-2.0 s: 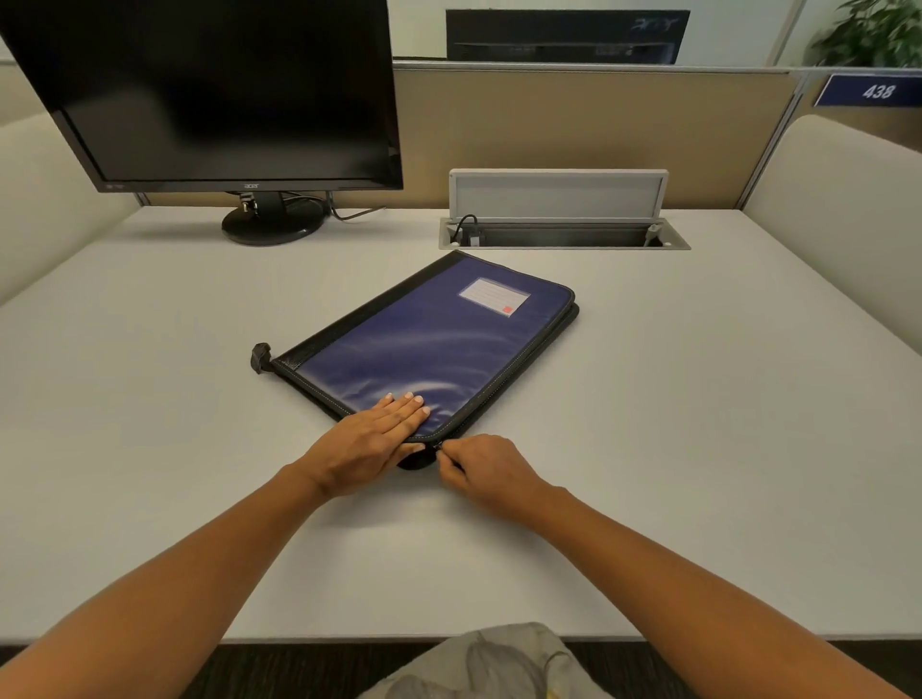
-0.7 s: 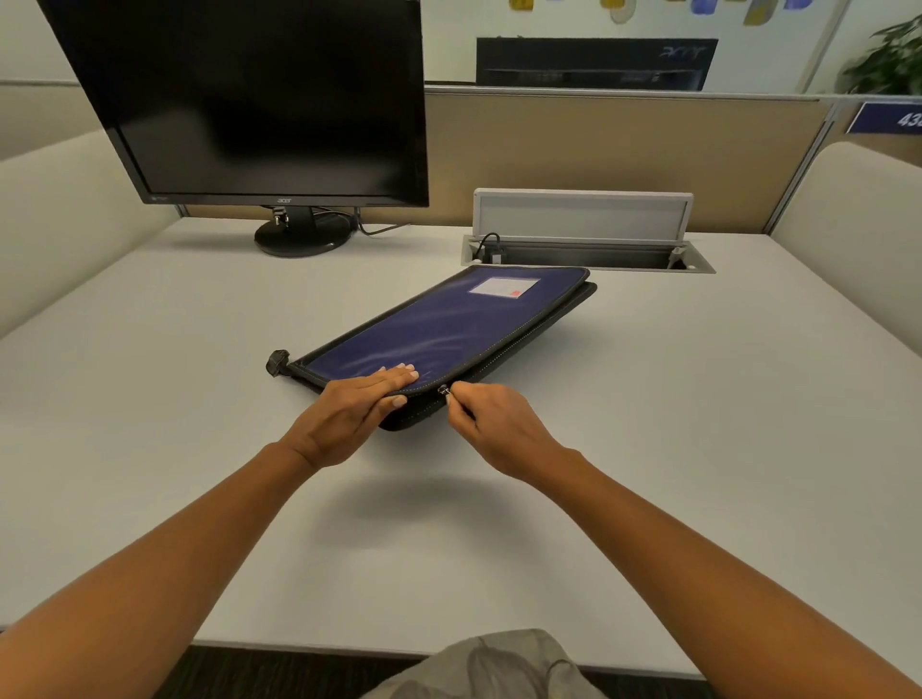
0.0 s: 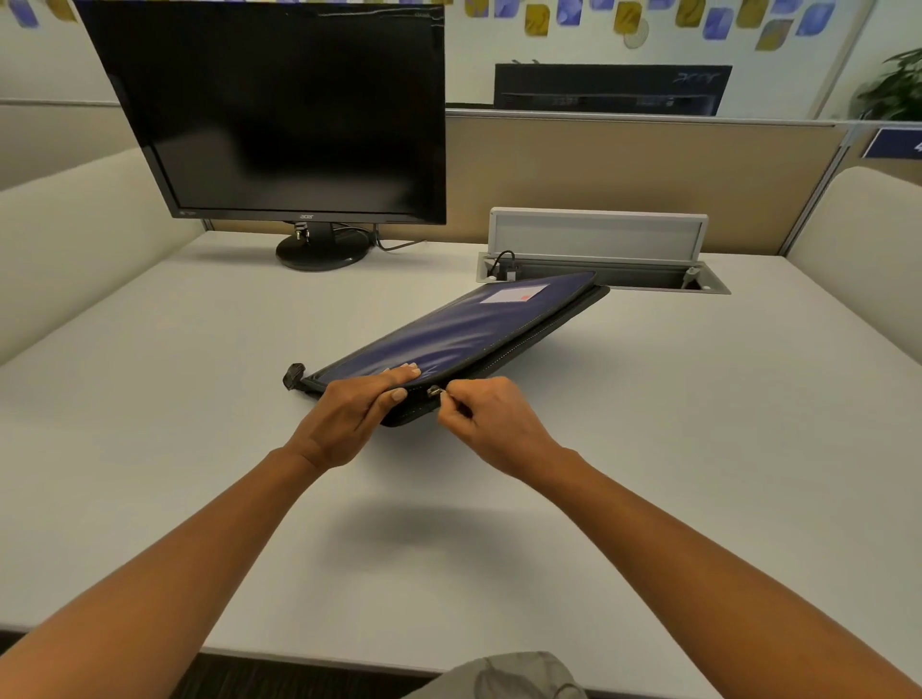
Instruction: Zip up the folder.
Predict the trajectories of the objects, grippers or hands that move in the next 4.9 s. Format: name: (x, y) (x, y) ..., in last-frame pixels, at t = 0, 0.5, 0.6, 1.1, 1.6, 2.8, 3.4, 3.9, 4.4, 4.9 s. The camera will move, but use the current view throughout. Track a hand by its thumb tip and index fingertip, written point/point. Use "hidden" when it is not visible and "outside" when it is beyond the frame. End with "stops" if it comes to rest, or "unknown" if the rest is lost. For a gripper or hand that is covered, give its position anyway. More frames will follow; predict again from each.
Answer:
blue zippered folder: (449, 339) (442, 344) (441, 348) (434, 373) (424, 397) (399, 402) (394, 406) (391, 405) stops
left hand: (405, 383)/(411, 361) (377, 379)/(395, 360) (370, 383)/(387, 362) (375, 442)/(370, 422) (454, 442)/(453, 400) (405, 470)/(390, 452) (521, 456)/(515, 410) (511, 465)/(512, 420) (509, 468)/(510, 424) (515, 454)/(508, 415)
right hand: (440, 395)/(454, 419) (501, 354)/(513, 380) (525, 346)/(537, 369) (501, 394)/(522, 419) (474, 449)/(483, 473) (563, 453)/(559, 447) (554, 461)/(552, 459) (558, 432)/(558, 435) (546, 389)/(543, 391) (539, 383)/(538, 385)

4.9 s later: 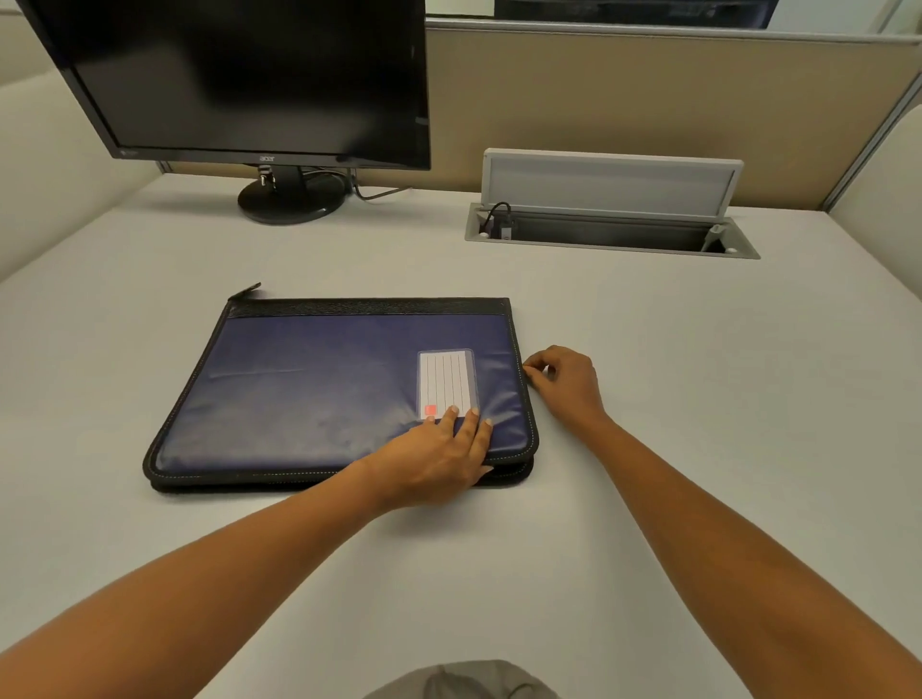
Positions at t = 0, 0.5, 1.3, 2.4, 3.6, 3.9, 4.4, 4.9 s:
blue zippered folder: (350, 388) (346, 379) (335, 383) (335, 378) (329, 332) (318, 314) (323, 304) (323, 296)
left hand: (490, 460)/(487, 409) (457, 482)/(431, 436) (466, 427)/(449, 433) (452, 407)/(429, 418) (419, 364)/(403, 324) (392, 363)/(372, 334) (395, 325)/(368, 324) (392, 301)/(378, 290)
right hand: (526, 368)/(525, 369) (496, 408)/(501, 409) (491, 423)/(491, 422) (472, 412)/(470, 409) (443, 343)/(436, 342) (434, 319)/(429, 316) (462, 282)/(459, 282) (438, 289)/(432, 283)

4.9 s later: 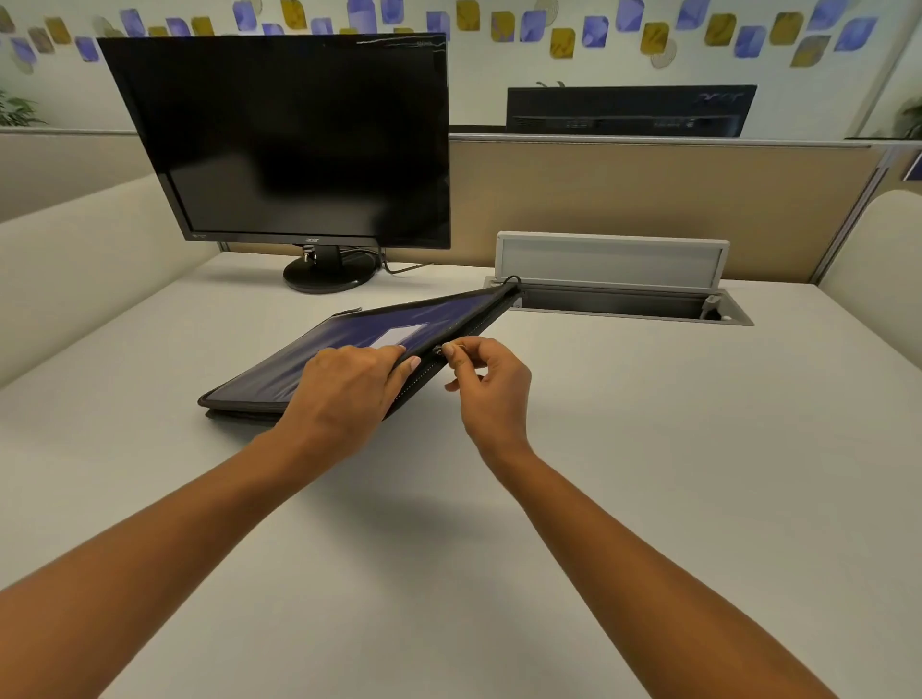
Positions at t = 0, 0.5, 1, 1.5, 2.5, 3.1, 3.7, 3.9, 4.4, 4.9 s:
blue zippered folder: (360, 347) (359, 350) (366, 354) (389, 359) (471, 417) (459, 463) (494, 436) (491, 439) (485, 435) (484, 430)
left hand: (416, 351)/(405, 343) (419, 360)/(402, 363) (420, 368)/(408, 372) (480, 356)/(462, 349) (421, 365)/(405, 357) (404, 411)/(388, 394) (412, 401)/(401, 396) (413, 399)/(405, 398) (413, 389)/(399, 395) (462, 413)/(440, 381)
right hand: (455, 343)/(449, 339) (489, 319)/(489, 318) (535, 297)/(538, 300) (470, 400)/(496, 362) (616, 384)/(593, 388) (581, 370)/(565, 386) (542, 377)/(558, 360) (539, 386)/(568, 366) (540, 384)/(565, 368) (525, 400)/(548, 379)

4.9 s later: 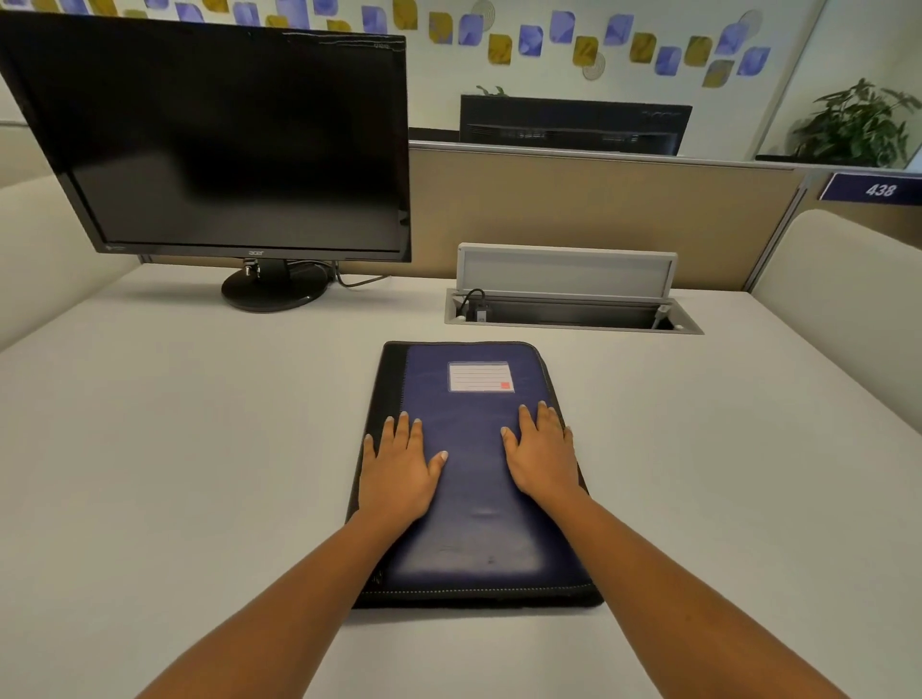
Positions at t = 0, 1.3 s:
left hand: (443, 444)/(415, 409) (455, 474)/(429, 433)
right hand: (505, 425)/(525, 399) (474, 470)/(495, 430)

